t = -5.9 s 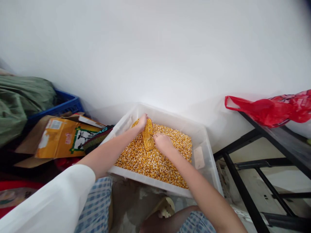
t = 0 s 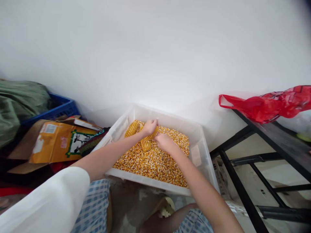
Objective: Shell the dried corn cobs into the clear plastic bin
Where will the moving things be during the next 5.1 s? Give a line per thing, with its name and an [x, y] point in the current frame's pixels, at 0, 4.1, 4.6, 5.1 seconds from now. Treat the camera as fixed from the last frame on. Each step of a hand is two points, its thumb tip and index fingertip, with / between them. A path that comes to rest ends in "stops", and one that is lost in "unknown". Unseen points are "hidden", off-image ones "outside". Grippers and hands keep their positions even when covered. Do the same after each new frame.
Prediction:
right hand: [155, 141]/[154, 142] [157, 135]/[155, 134] [155, 135]/[155, 135] [156, 136]/[156, 137]

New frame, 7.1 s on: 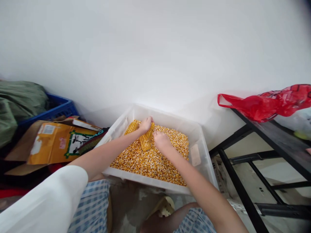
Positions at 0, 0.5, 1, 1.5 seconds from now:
left hand: [151, 117]/[154, 124] [153, 119]/[156, 126] [156, 122]/[158, 128] [157, 121]/[157, 128]
right hand: [157, 137]/[155, 135] [157, 137]/[157, 137] [157, 138]/[159, 141] [155, 136]/[156, 140]

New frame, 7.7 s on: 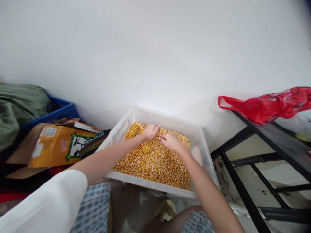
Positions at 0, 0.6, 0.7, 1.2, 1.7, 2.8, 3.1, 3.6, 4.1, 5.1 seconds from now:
small metal shelling pick: [160, 137] [160, 134] [161, 132] [162, 133] [163, 135] [161, 132] [164, 131] [162, 132] [163, 134] [164, 138]
left hand: [161, 126]/[160, 133] [155, 121]/[158, 129] [155, 121]/[158, 129] [156, 122]/[158, 130] [160, 124]/[160, 132] [158, 122]/[159, 130] [161, 125]/[159, 131] [160, 124]/[160, 128] [162, 127]/[161, 128] [164, 127]/[163, 135]
right hand: [160, 139]/[161, 143] [160, 135]/[162, 142] [161, 134]/[162, 140] [161, 135]/[162, 140] [162, 136]/[163, 142] [161, 132]/[161, 139] [163, 131]/[164, 138] [160, 133]/[162, 140] [161, 134]/[161, 140] [163, 138]/[166, 145]

